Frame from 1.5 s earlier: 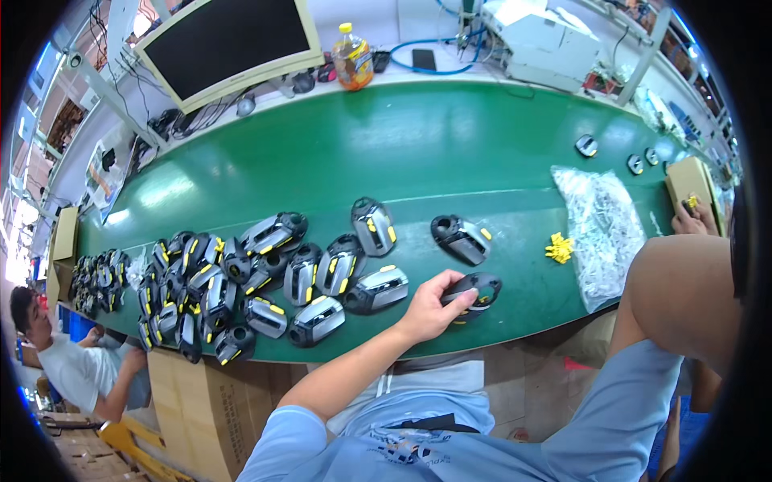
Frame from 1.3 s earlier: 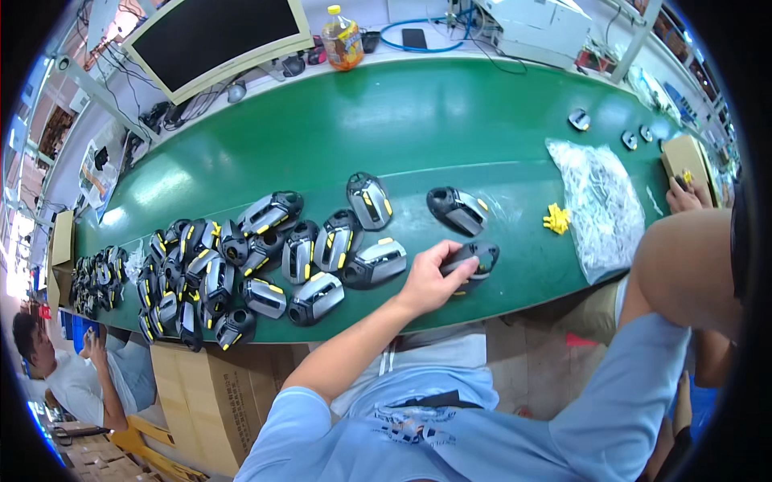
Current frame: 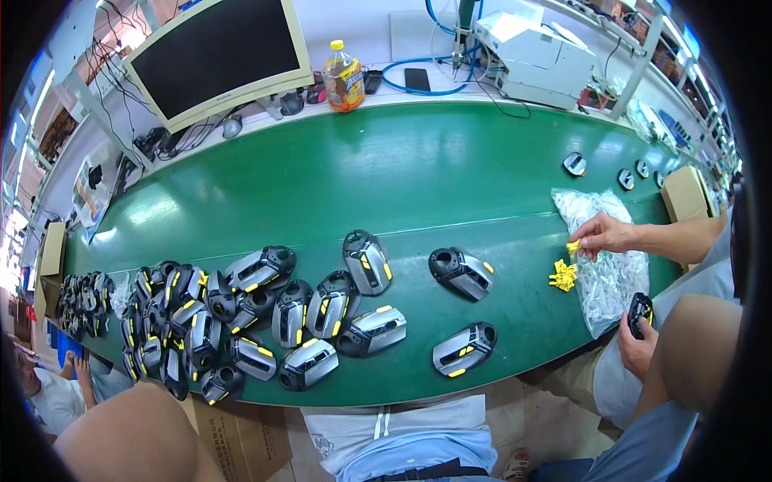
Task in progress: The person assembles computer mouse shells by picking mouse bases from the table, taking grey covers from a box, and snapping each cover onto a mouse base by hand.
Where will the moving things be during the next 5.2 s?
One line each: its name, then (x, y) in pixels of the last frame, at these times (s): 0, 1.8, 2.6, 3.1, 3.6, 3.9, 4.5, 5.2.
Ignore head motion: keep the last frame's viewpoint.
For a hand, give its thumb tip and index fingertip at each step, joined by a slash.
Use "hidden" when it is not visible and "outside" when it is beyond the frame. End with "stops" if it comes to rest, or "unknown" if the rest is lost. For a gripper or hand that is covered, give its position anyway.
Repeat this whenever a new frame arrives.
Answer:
black and grey mouse base with yellow buttons: (464, 349) (464, 349) (464, 349) (467, 340) (439, 302) (442, 301) (436, 288) (434, 288)

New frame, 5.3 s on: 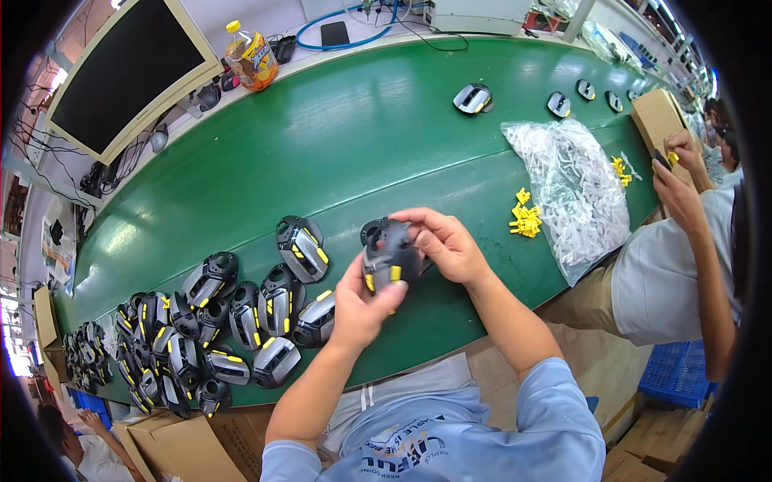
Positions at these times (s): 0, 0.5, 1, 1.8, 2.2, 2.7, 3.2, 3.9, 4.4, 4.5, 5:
black and grey mouse base with yellow buttons: (391, 255) (373, 292) (430, 281) (415, 298) (415, 298) (415, 298) (415, 298) (415, 298) (415, 298) (418, 299) (387, 319)
curved grey mouse cover: hidden hidden hidden hidden hidden hidden hidden hidden (497, 316) (492, 303) (421, 309)
left hand: (396, 282)/(383, 241) (395, 323)/(387, 274) (440, 322)/(412, 284) outside (205, 468)/(211, 477) (202, 470)/(203, 472) (204, 468)/(207, 472) (221, 445)/(219, 449) (428, 330)/(397, 285) (419, 319)/(395, 278) (409, 336)/(378, 294)
right hand: (412, 235)/(394, 216) (431, 242)/(417, 229) (484, 225)/(474, 218) (486, 199)/(485, 191) (489, 200)/(484, 194) (492, 202)/(489, 195) (494, 200)/(487, 198) (459, 304)/(444, 286) (488, 315)/(486, 301) (491, 303)/(490, 285) (441, 316)/(435, 281)

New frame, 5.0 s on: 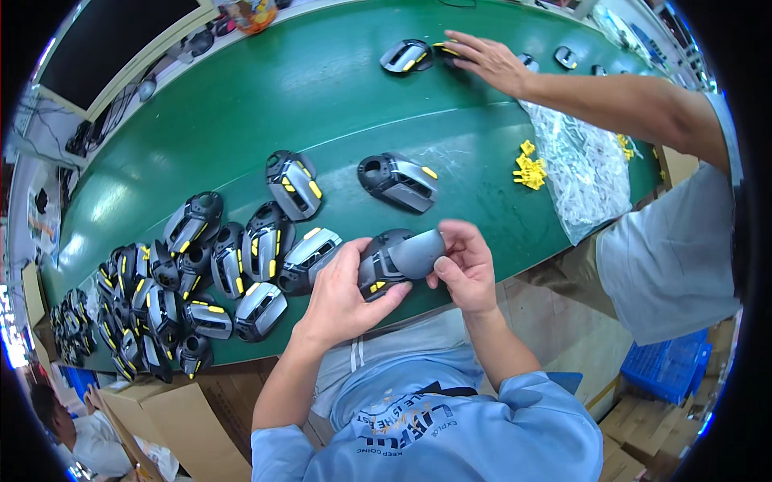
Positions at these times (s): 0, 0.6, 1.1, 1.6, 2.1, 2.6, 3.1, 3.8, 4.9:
black and grey mouse base with yellow buttons: (381, 264) (383, 281) (380, 263) (382, 265) (387, 276) (388, 278) (407, 281) (407, 267) (384, 251)
curved grey mouse cover: (419, 253) (402, 277) (400, 252) (402, 252) (406, 258) (411, 262) (416, 254) (423, 244) (413, 243)
left hand: (405, 284)/(372, 236) (410, 303)/(391, 253) (402, 284)/(375, 238) (404, 289)/(381, 241) (406, 298)/(388, 251) (404, 297)/(390, 252) (413, 295)/(402, 264) (411, 278)/(392, 274) (399, 262)/(371, 223)
right hand: (440, 262)/(435, 223) (402, 262)/(390, 249) (399, 278)/(406, 236) (407, 277)/(407, 240) (415, 290)/(412, 249) (414, 289)/(413, 245) (411, 237)/(413, 248) (452, 205)/(417, 233) (398, 277)/(414, 231)

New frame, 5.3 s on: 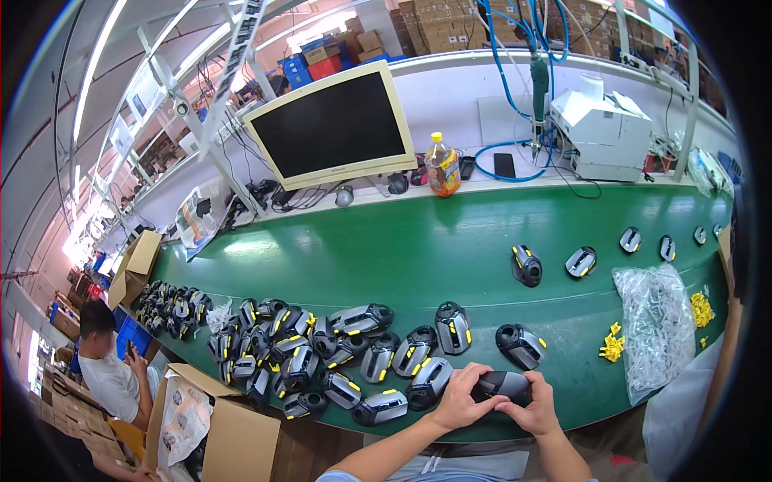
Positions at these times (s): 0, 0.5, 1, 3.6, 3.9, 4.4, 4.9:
black and grey mouse base with yellow buttons: (496, 387) (437, 326) (402, 261) (358, 256) stops
curved grey mouse cover: (516, 386) (459, 326) (416, 255) (368, 253) stops
black and grey mouse base with yellow buttons: (526, 265) (526, 265) (526, 265) (461, 372) (453, 370) (470, 377) (489, 373)
left hand: (501, 397)/(490, 370) (457, 334)/(439, 317) (421, 243)/(403, 226) (441, 361)/(453, 360) (440, 361)/(448, 353) (456, 373)/(468, 357) (490, 380)/(485, 359)
right hand: (495, 406)/(517, 380) (501, 413)/(520, 363) (485, 424)/(492, 401) unknown

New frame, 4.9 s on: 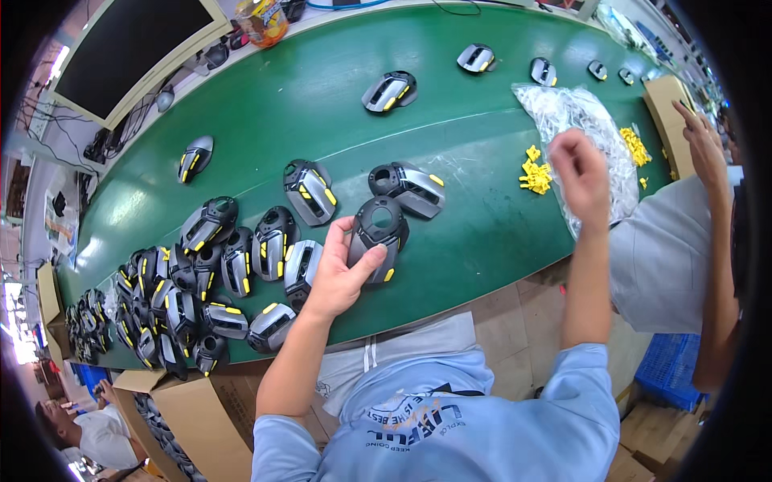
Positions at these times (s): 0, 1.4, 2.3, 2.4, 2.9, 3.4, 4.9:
black and grey mouse base with yellow buttons: (378, 239) (372, 258) (366, 257) (364, 254) (348, 257) (427, 214) (404, 241)
left hand: (382, 248)/(367, 220) (364, 239)/(364, 241) (343, 243)/(356, 236) (343, 245)/(355, 236) (340, 260)/(342, 242) (324, 356)/(266, 318) (410, 270)/(406, 269)
right hand: (552, 148)/(554, 147) (392, 256)/(389, 232) (377, 255)/(362, 233) (378, 252)/(363, 229) (373, 270)/(360, 246) (456, 221)/(442, 185) (437, 264)/(441, 242)

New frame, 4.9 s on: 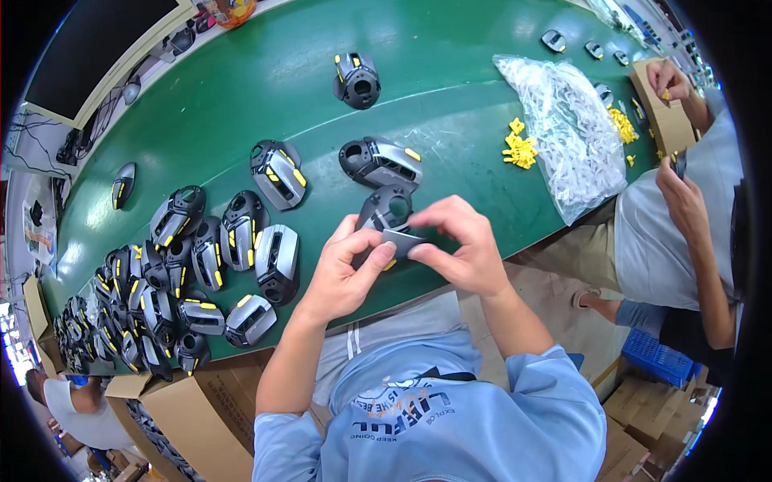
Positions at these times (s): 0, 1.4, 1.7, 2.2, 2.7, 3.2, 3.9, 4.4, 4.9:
black and grey mouse base with yellow buttons: (382, 221) (376, 243) (378, 249) (404, 252) (375, 227) (368, 245) (359, 246) (323, 222) (318, 179)
curved grey mouse cover: (403, 243) (400, 223) (408, 232) (401, 227) (394, 223) (388, 245) (385, 246) (345, 213) (326, 171)
left hand: (390, 252)/(386, 250) (394, 256)/(372, 215) (397, 266)/(384, 220) (414, 264)/(410, 233) (383, 245)/(365, 207) (389, 263)/(360, 224) (380, 260)/(344, 232) (328, 221)/(308, 193) (294, 177)/(318, 164)
right hand: (419, 244)/(422, 220) (408, 251)/(405, 208) (417, 248)/(414, 219) (429, 192)/(419, 223) (409, 209)/(391, 218) (378, 288)/(389, 234) (378, 277)/(392, 233) (366, 256)/(360, 212) (367, 224)/(363, 194)

